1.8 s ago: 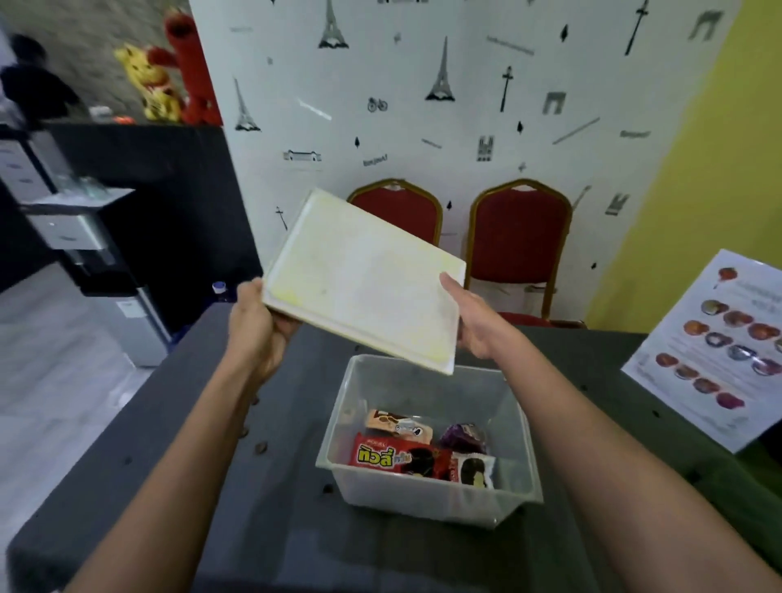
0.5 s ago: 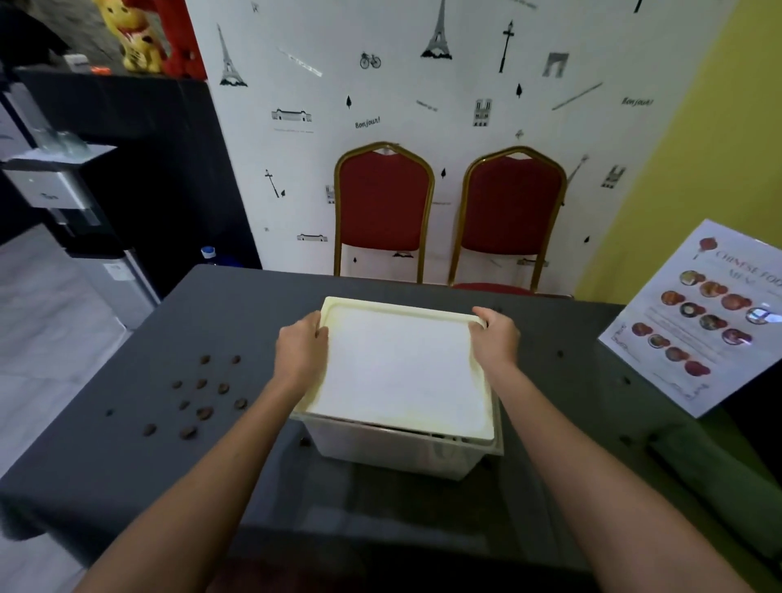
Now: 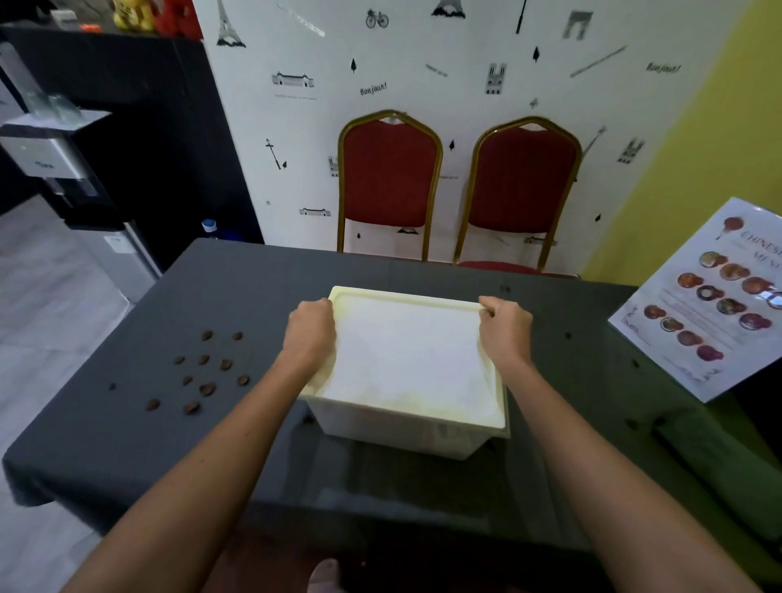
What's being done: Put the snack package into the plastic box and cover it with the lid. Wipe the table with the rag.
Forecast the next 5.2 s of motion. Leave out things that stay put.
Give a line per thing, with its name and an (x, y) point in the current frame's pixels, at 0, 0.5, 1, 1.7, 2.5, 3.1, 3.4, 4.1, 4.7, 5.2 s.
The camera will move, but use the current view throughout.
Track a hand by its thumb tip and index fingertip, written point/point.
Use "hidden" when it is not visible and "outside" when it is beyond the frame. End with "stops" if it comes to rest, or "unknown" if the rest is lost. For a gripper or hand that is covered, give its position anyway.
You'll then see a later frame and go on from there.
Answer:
white lid with yellow rim: (407, 356) (408, 358) (409, 354) (407, 352) (406, 354) (295, 235) (238, 212) (230, 228) stops
clear plastic box with snacks: (403, 410) (403, 410) (403, 410) (403, 410) (410, 418) (298, 292) (242, 259) (252, 266) stops
left hand: (312, 314)/(320, 321) (326, 319)/(327, 289) (333, 315)/(328, 289) (405, 314)/(398, 288) (316, 340)/(304, 346) (209, 241)/(203, 236) (165, 220)/(156, 211) (215, 238)/(207, 224) (316, 270)/(307, 249) (605, 473)/(603, 434)
right hand: (488, 311)/(487, 297) (498, 325)/(490, 305) (501, 323)/(491, 300) (444, 320)/(449, 293) (492, 358)/(502, 370) (373, 228)/(384, 248) (303, 212)/(314, 233) (264, 241)/(279, 225) (382, 280)/(396, 264) (702, 469)/(740, 457)

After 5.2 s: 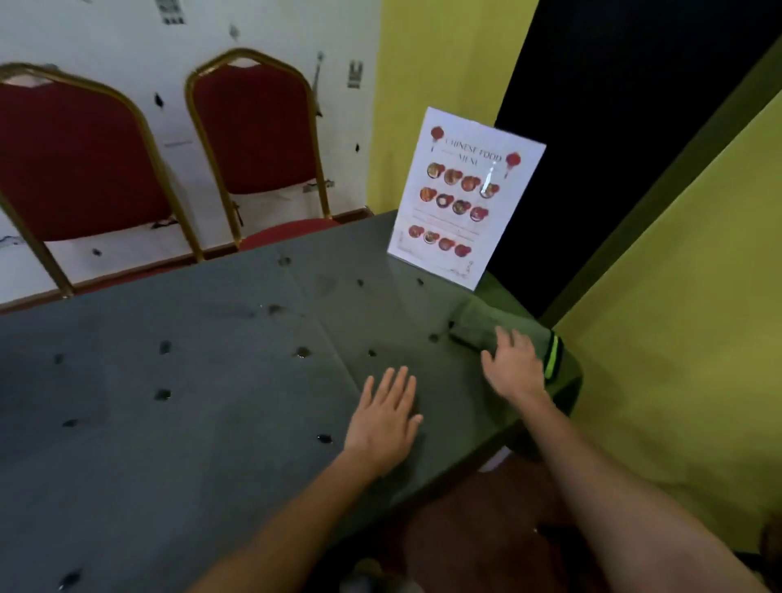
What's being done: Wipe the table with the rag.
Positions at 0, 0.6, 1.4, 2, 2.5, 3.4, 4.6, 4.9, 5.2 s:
green rag: (506, 336) (499, 345) (32, 459) outside outside outside outside outside outside
left hand: (421, 408)/(411, 368) (439, 421)/(425, 380) outside outside outside outside outside outside outside
right hand: (485, 350)/(503, 324) (484, 336)/(487, 304) (9, 451)/(30, 392) outside outside outside outside outside outside

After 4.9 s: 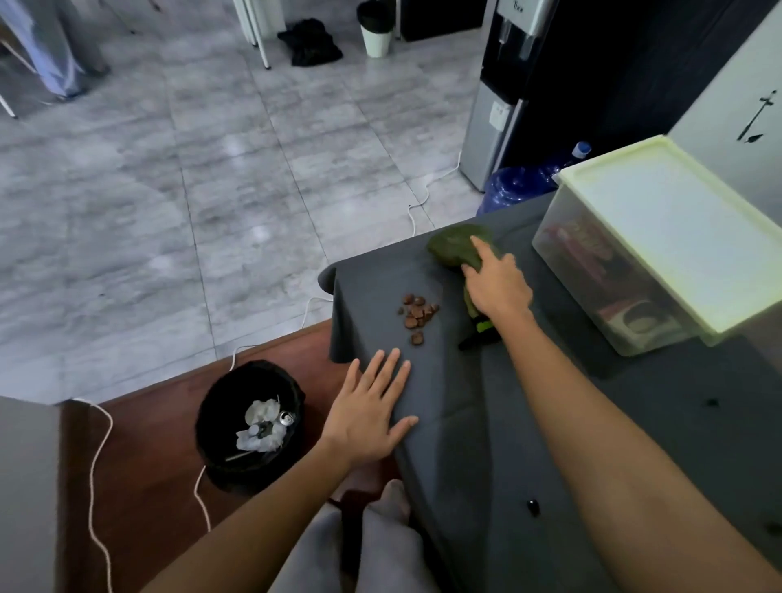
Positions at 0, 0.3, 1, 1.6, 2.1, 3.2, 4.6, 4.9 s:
green rag: (474, 279) (523, 334) hidden hidden (473, 350) (331, 357) hidden hidden
small brown food scraps: (417, 315) (417, 315) (417, 315) (417, 315) (417, 315) (298, 394) hidden hidden
black-lined trash bin: (250, 423) (250, 423) (250, 423) (222, 413) (188, 389) (282, 406) (243, 424) (254, 423)
left hand: (413, 415)/(401, 366) (413, 414)/(402, 366) (209, 464)/(201, 450) (190, 445)/(178, 442) (143, 438)/(150, 409) (227, 445)/(226, 405) (198, 458)/(199, 445) (217, 460)/(216, 451)
right hand: (466, 262)/(475, 236) (506, 333)/(532, 297) (277, 429)/(288, 407) (275, 427)/(271, 421) (281, 401)/(274, 394) (321, 361)/(311, 323) (301, 400)/(296, 396) (304, 406)/(299, 401)

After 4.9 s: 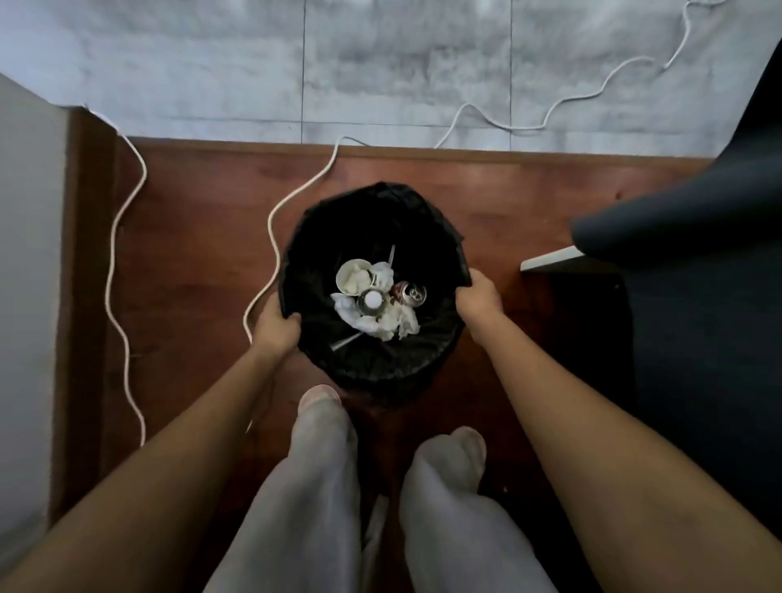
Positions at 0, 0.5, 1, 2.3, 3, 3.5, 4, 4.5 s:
black-lined trash bin: (375, 287) (417, 251) stops
left hand: (299, 318)/(298, 300) (417, 289)/(398, 197) unknown
right hand: (462, 292)/(449, 277) (624, 270)/(634, 201) unknown

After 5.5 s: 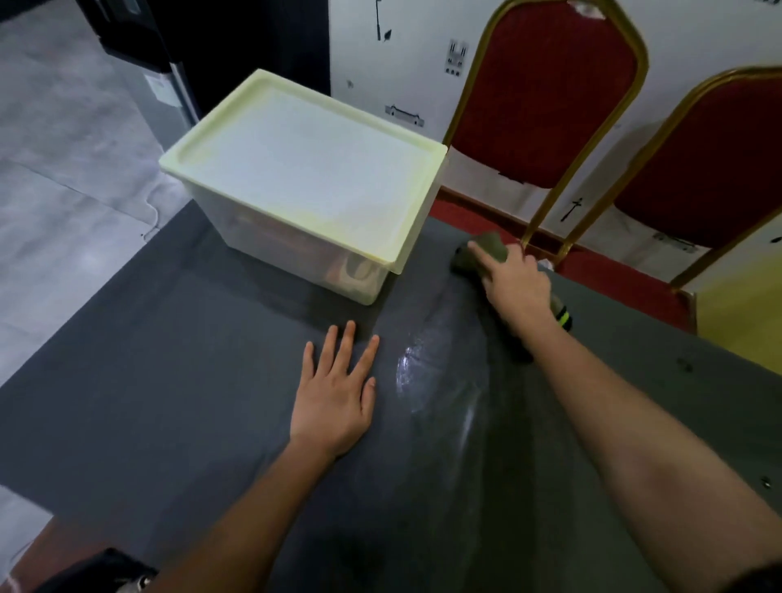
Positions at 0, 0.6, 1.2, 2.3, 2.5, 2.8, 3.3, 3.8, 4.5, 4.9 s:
green rag: (511, 287) (505, 305) (582, 415) outside outside outside outside outside outside (697, 478)
left hand: (371, 378)/(371, 336) (367, 379)/(362, 338) (407, 431)/(391, 389) outside/(521, 526) outside/(527, 531) outside/(613, 586) outside/(599, 586) (583, 485)/(576, 435) (600, 495)/(580, 438) (570, 374)/(567, 337)
right hand: (483, 269)/(472, 237) (480, 283)/(466, 251) (548, 396)/(530, 357) outside/(670, 540) outside outside outside outside (632, 582)/(628, 516) (663, 444)/(672, 399)

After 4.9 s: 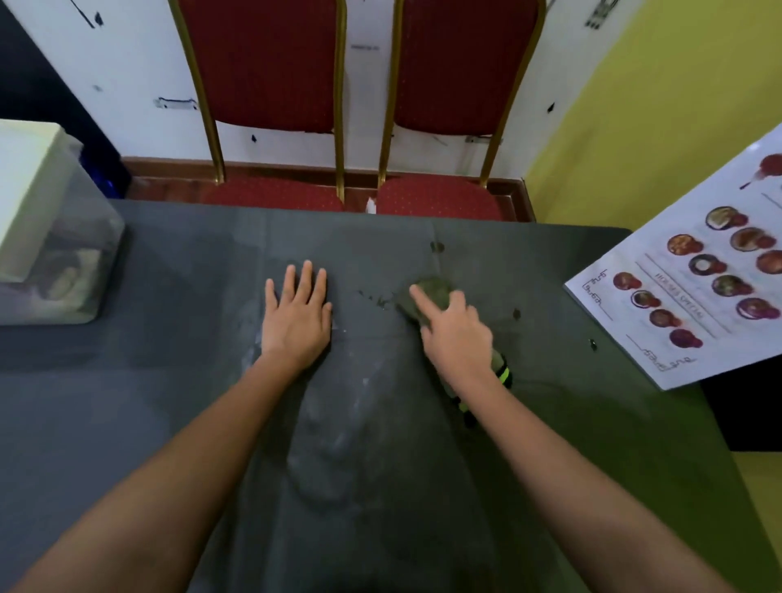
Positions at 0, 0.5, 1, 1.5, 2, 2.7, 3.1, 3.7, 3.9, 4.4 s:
green rag: (452, 340) (434, 303) (418, 286) (428, 328) (571, 374) (611, 397) (613, 440) (496, 346) (493, 256) (461, 247)
left hand: (327, 300)/(318, 267) (327, 302)/(322, 271) (328, 302)/(322, 270) (330, 304)/(326, 272) (480, 377)/(457, 345) (501, 385)/(473, 338) (493, 383)/(467, 344) (373, 279)/(357, 252) (365, 277)/(344, 251) (364, 277)/(347, 247)
right hand: (422, 325)/(415, 283) (406, 287)/(397, 249) (389, 266)/(376, 234) (400, 335)/(368, 305) (546, 343)/(552, 304) (583, 363)/(581, 324) (567, 442)/(561, 389) (469, 363)/(442, 334) (467, 240)/(454, 210) (439, 225)/(428, 196)

